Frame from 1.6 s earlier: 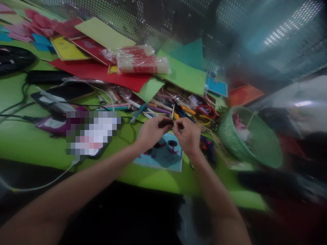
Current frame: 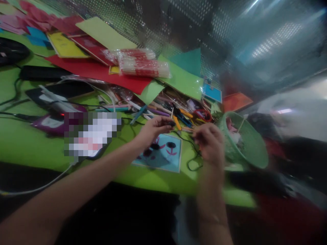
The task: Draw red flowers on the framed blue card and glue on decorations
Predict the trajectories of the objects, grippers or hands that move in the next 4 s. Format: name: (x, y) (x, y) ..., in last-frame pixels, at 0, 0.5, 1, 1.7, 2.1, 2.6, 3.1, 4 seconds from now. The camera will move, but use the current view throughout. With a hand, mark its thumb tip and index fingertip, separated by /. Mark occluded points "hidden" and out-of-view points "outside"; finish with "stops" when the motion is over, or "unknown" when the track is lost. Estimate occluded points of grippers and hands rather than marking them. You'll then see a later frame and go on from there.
thin black yarn strand: (183, 131) (175, 128) stops
right hand: (201, 128)/(196, 132) (177, 129)/(179, 136) (178, 130)/(179, 137) (178, 130)/(178, 139) (179, 129)/(179, 139) (179, 130)/(177, 136) (178, 129)/(178, 137) (180, 128)/(179, 137)

